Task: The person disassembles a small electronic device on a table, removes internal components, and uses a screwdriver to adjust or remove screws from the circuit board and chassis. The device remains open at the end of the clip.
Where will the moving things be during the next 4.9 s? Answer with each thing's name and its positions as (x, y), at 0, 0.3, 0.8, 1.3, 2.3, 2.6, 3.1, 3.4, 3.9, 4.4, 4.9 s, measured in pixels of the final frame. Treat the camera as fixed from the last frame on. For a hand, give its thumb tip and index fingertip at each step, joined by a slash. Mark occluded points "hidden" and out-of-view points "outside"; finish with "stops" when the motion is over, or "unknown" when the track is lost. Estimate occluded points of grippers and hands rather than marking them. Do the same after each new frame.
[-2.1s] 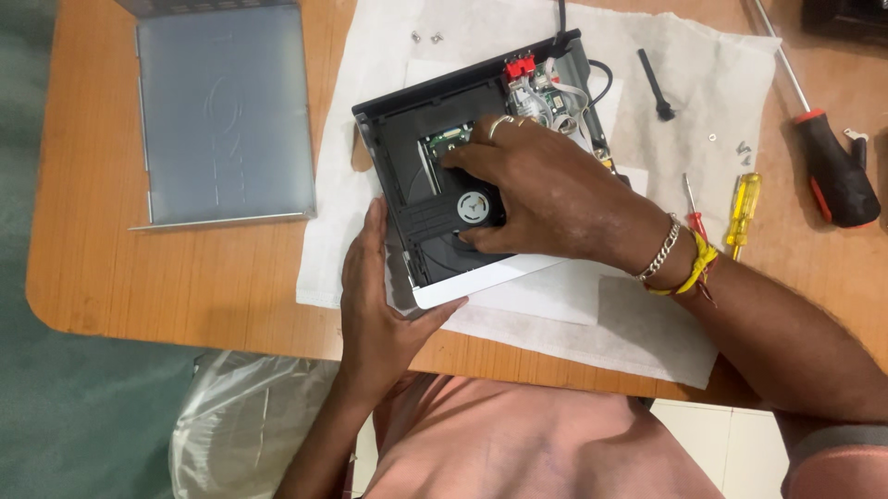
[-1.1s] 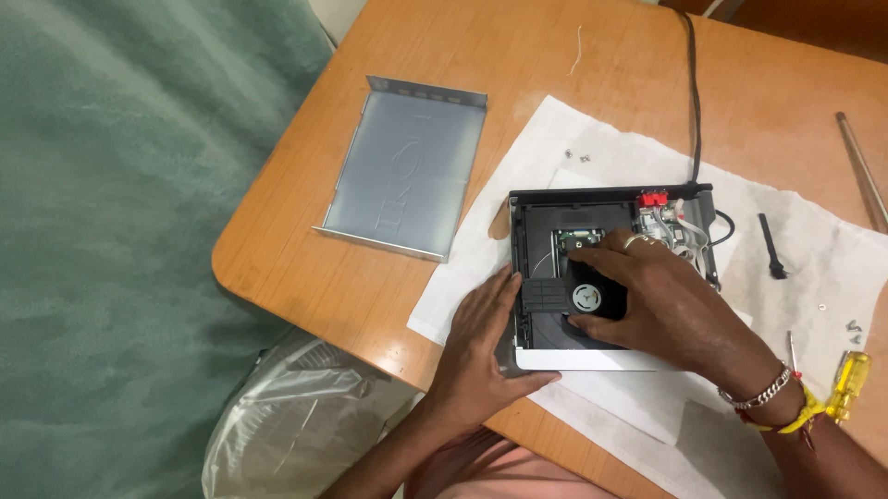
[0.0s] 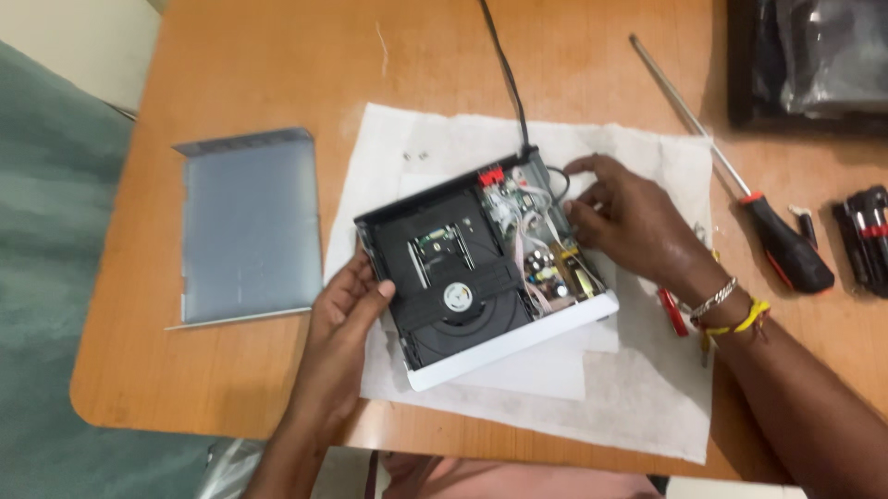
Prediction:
open DVD player: (483, 266) (479, 267) (494, 267) (495, 284) (506, 285) (505, 282) (508, 281) (509, 274) (509, 279) (497, 282) (497, 282)
left hand: (390, 284)/(382, 244) (383, 286)/(372, 242) (379, 271)/(381, 234) (406, 295)/(373, 246) (468, 245)/(447, 197) (437, 233)/(426, 208) (448, 252)/(444, 217) (447, 252)/(445, 224) (419, 238)/(437, 225) (409, 170)/(420, 162) (409, 161)/(413, 160)
right hand: (568, 211)/(566, 175) (567, 224)/(565, 168) (577, 221)/(579, 160) (583, 259)/(588, 195) (580, 249)/(574, 229) (537, 237)/(526, 212) (518, 229)/(517, 209) (547, 255)/(544, 237) (610, 308)/(610, 294) (639, 232)/(637, 219) (714, 178)/(716, 172)

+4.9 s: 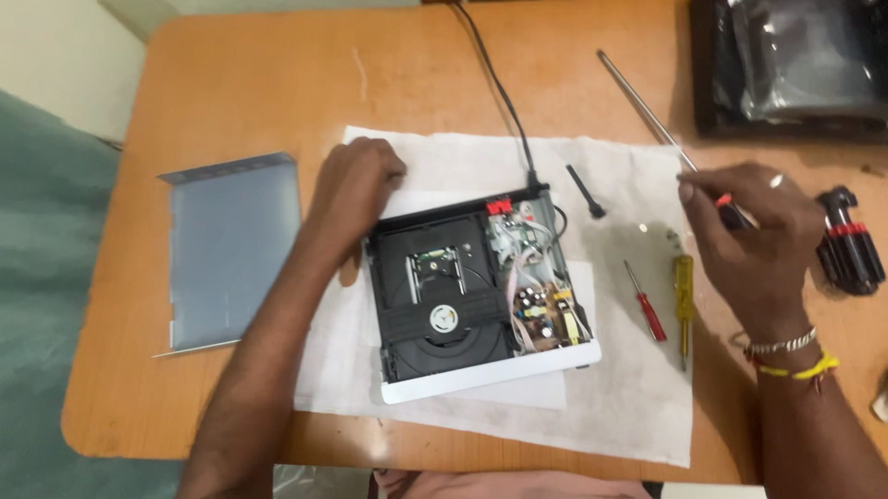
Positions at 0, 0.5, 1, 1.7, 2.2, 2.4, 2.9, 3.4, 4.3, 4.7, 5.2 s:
long screwdriver with black and red handle: (699, 176) (700, 177) (747, 144) (786, 188) (809, 124) (788, 96) (761, 74) (752, 73) stops
left hand: (396, 177)/(399, 176) (390, 177)/(392, 174) (399, 177)/(399, 175) (404, 170)/(400, 170) (473, 180)/(479, 175) (469, 185)/(476, 176) (467, 188)/(472, 182) (472, 192)/(477, 186) (465, 191)/(471, 184) stops
right hand: (690, 184)/(691, 179) (693, 179)/(702, 185) (754, 162)/(755, 152) (818, 159)/(778, 145) (781, 144)/(799, 111) (770, 89)/(727, 97) (780, 58)/(701, 124) (769, 53)/(698, 119) (753, 59)/(693, 107) stops

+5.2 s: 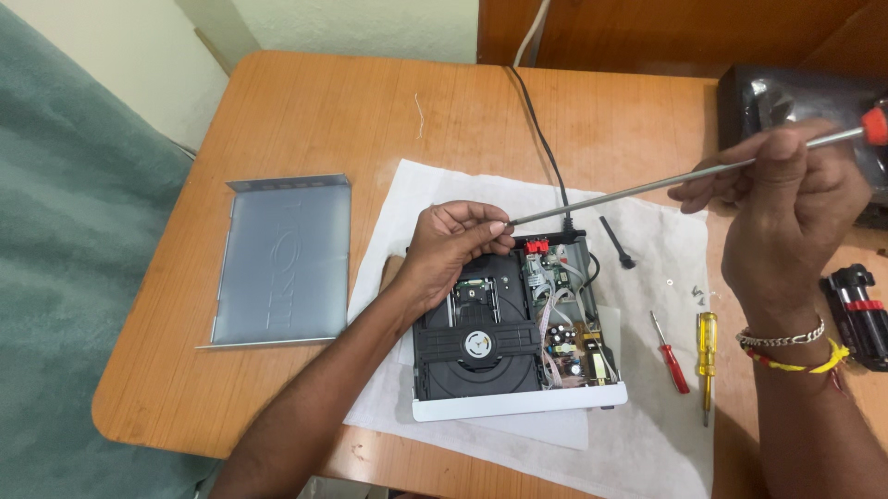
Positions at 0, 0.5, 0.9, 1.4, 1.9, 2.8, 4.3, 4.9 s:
long screwdriver with black and red handle: (791, 148) (780, 139) (768, 164) (699, 212) (711, 267) (678, 293) (694, 300) (736, 330)
small silver screw: (508, 225) (504, 220) (543, 278) (557, 333) (552, 353) (555, 350) hidden hidden
left hand: (499, 225)/(505, 219) (495, 223)/(500, 214) (530, 286)/(541, 273) (553, 343)/(564, 332) (551, 367)/(561, 349) (555, 362)/(561, 351) (563, 343)/(570, 332) (561, 353)/(572, 348)
right hand: (779, 140)/(723, 177) (739, 142)/(716, 156) (778, 158)/(740, 184) (688, 225)/(681, 224) (680, 276)/(677, 265) (661, 296)/(655, 292) (661, 319)/(661, 309) (708, 340)/(705, 325)

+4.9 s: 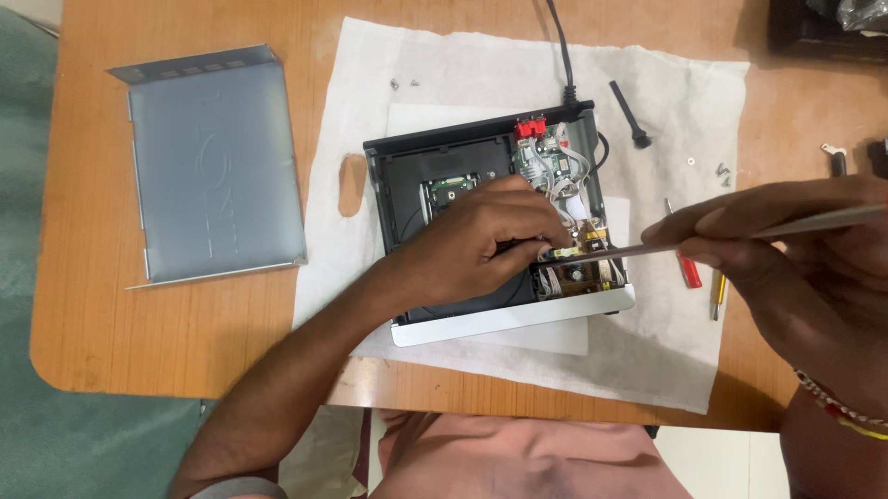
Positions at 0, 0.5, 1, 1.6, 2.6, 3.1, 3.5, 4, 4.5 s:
long screwdriver with black and red handle: (791, 227) (804, 233) (834, 205) (829, 197) (651, 170) stops
left hand: (550, 253)/(562, 247) (551, 247)/(562, 241) (544, 252)/(556, 215) (514, 200)/(532, 189) (508, 327)/(504, 256) (510, 316)/(493, 287) (512, 325)/(492, 279) (504, 285)/(479, 246) (499, 244)/(472, 212)
right hand: (721, 230)/(721, 213) (745, 229)/(735, 219) (813, 193)/(787, 192) (805, 188)/(799, 188) (633, 273)/(642, 218) (620, 280)/(633, 237) (620, 281)/(632, 237) (611, 231)/(622, 218) (593, 193)/(600, 197)

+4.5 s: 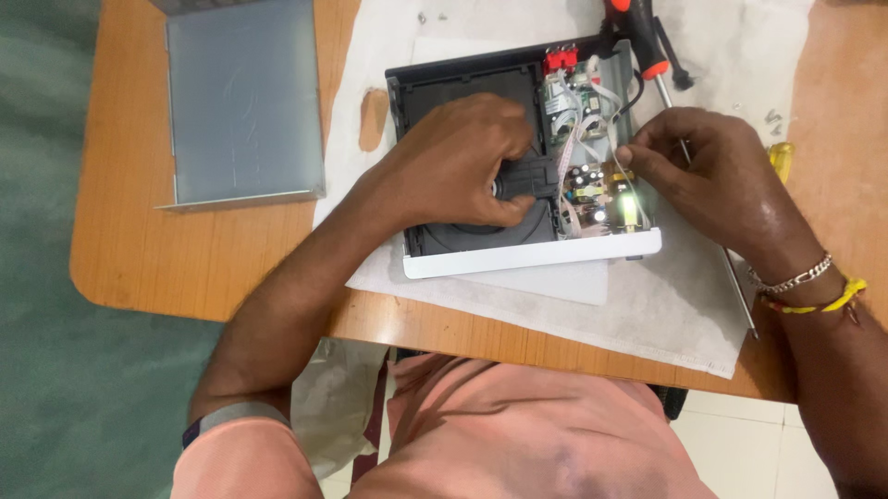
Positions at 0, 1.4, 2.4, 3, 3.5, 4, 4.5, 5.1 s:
long screwdriver with black and red handle: (672, 116) (707, 113) hidden (881, 94) (885, 77) (826, 101) (820, 96) outside
small silver screw: hidden hidden hidden hidden (516, 116) (529, 131) (525, 135) (514, 115)
left hand: (521, 204)/(496, 169) (526, 148)/(516, 157) (524, 232)/(514, 213) (504, 129)/(514, 120) (471, 92)/(489, 98) (500, 158)/(495, 151) (490, 186)/(474, 178) (505, 106)/(505, 104)
right hand: (624, 155)/(631, 162) (698, 148)/(699, 111) unknown

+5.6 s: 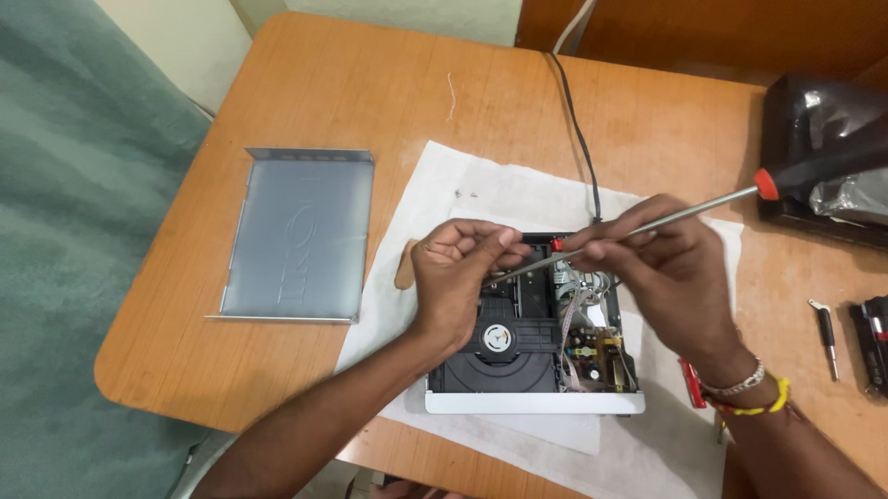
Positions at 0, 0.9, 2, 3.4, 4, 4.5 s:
long screwdriver with black and red handle: (710, 205) (796, 188) (789, 203) (792, 211) (778, 328) (779, 352)
small silver screw: (527, 259) (534, 254) (536, 258) (550, 265) (579, 354) (568, 364)
left hand: (506, 236)/(505, 233) (523, 256)/(539, 245) (524, 259)/(538, 250) (540, 295)/(546, 246) (570, 324)/(586, 309) (579, 339)/(594, 329)
right hand: (596, 243)/(600, 238) (687, 204)/(707, 197) (660, 217)/(680, 218) (659, 229)/(680, 219) (691, 333)/(708, 319) (663, 364)/(665, 366)

